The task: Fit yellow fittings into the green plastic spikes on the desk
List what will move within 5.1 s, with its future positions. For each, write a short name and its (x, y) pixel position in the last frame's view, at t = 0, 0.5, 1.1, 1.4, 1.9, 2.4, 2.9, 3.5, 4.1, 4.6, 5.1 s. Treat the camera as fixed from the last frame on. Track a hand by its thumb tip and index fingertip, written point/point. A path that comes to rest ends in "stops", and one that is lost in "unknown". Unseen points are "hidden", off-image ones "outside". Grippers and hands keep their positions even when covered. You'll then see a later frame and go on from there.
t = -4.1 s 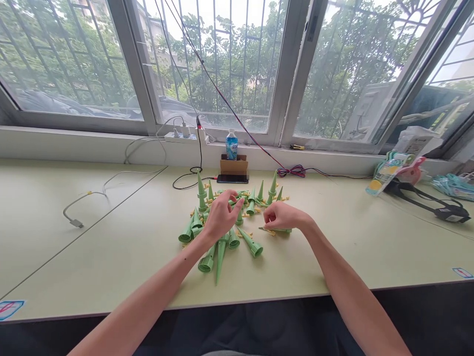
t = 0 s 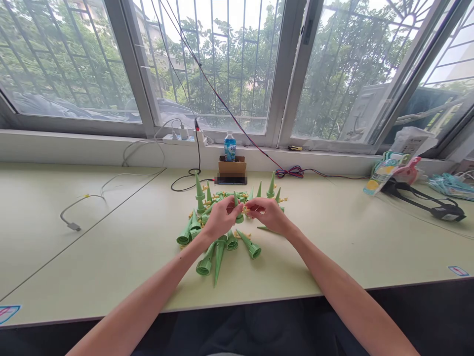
left hand: (245, 205)/(240, 211) (243, 205)/(239, 211) (244, 205)/(241, 211) (244, 204)/(240, 210) (246, 204)/(241, 210) (245, 205)/(241, 210) (246, 205)/(240, 210) (245, 204)/(241, 210) (248, 209)/(242, 212) (251, 213)/(243, 215) (249, 213)/(249, 215)
right hand: (247, 212)/(244, 211) (247, 213)/(244, 211) (249, 209)/(247, 215) (246, 212)/(247, 214) (246, 209)/(251, 219) (246, 212)/(248, 216) (244, 215)/(246, 214) (244, 215)/(247, 214) (246, 213)/(255, 223) stops

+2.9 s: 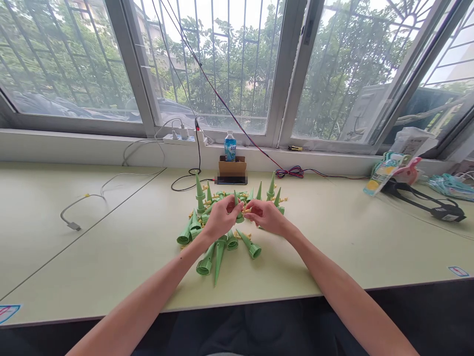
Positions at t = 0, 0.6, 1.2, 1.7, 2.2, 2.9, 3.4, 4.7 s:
left hand: (246, 205)/(240, 210) (245, 204)/(241, 210) (248, 209)/(242, 212) (251, 213)/(243, 215) (249, 213)/(249, 215) stops
right hand: (244, 215)/(246, 215) (244, 215)/(247, 214) (246, 213)/(255, 223) (244, 219)/(257, 224) stops

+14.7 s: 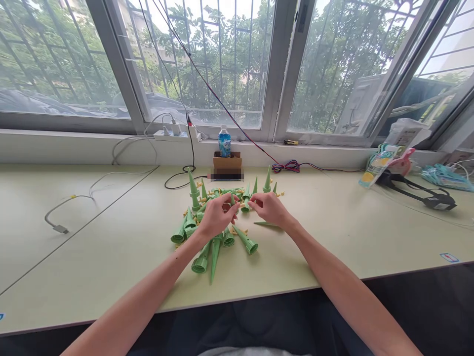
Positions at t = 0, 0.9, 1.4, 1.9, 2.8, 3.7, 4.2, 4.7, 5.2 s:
left hand: (242, 204)/(239, 206) (238, 209)/(235, 212) (238, 210)/(239, 205) (226, 206)/(229, 204) (227, 213)/(229, 210) (227, 212)/(226, 216) stops
right hand: (249, 203)/(253, 209) (252, 195)/(253, 203) (261, 201)/(260, 204) (265, 208)/(262, 206) (265, 212)/(263, 208) (264, 215)/(262, 210) (255, 206)/(257, 204) (247, 227)/(239, 228) (248, 227)/(238, 225)

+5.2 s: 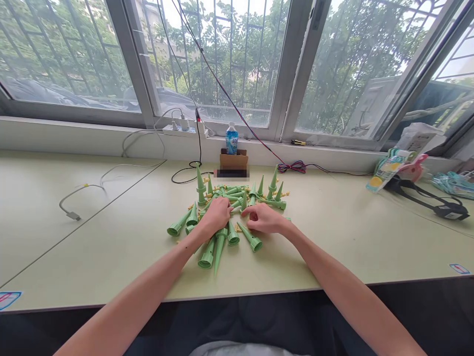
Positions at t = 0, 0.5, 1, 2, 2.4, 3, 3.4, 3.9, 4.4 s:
green plastic spike: (235, 205) (231, 186) (242, 180) (238, 191) (237, 193) (237, 195) (238, 197) stops
small yellow fitting: hidden (249, 219) (253, 202) (250, 202) (248, 206) (247, 201) stops
left hand: (231, 207)/(230, 212) (229, 192)/(230, 194) (242, 189)/(246, 187) (246, 192)/(244, 196) (244, 192)/(233, 203) (246, 192)/(235, 202) (247, 193)/(241, 202) stops
right hand: (252, 224)/(242, 222) (252, 223)/(241, 217) (254, 199)/(252, 186) (252, 208)/(251, 209) (250, 208)/(248, 211) (246, 201)/(251, 204) stops

